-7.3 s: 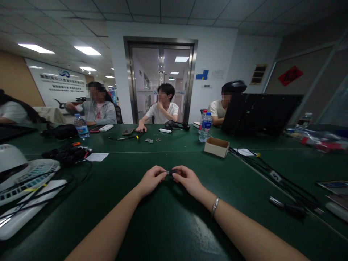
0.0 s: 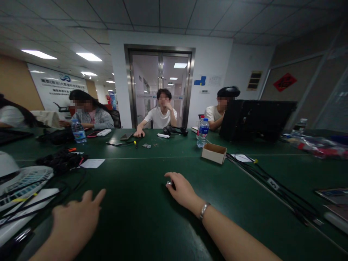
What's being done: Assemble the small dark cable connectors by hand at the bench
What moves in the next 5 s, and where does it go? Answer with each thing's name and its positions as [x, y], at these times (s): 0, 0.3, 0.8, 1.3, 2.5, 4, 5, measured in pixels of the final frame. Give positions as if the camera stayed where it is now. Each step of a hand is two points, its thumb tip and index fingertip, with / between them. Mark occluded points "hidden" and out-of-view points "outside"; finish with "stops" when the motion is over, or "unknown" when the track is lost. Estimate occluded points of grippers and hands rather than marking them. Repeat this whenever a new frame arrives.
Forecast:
left hand: [105, 201]/[113, 187] [165, 187]/[169, 172] [167, 183]/[168, 181] [165, 177]/[165, 175] stops
right hand: [169, 185]/[165, 177] [170, 180]/[168, 170] [171, 185]/[165, 178] [171, 184]/[171, 175] [169, 183]/[167, 176] stops

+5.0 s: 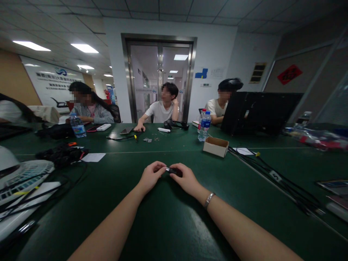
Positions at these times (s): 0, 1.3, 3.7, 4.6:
left hand: [166, 168]/[166, 168] [166, 170]/[167, 168] [167, 226]/[175, 207] [166, 166]/[166, 176]

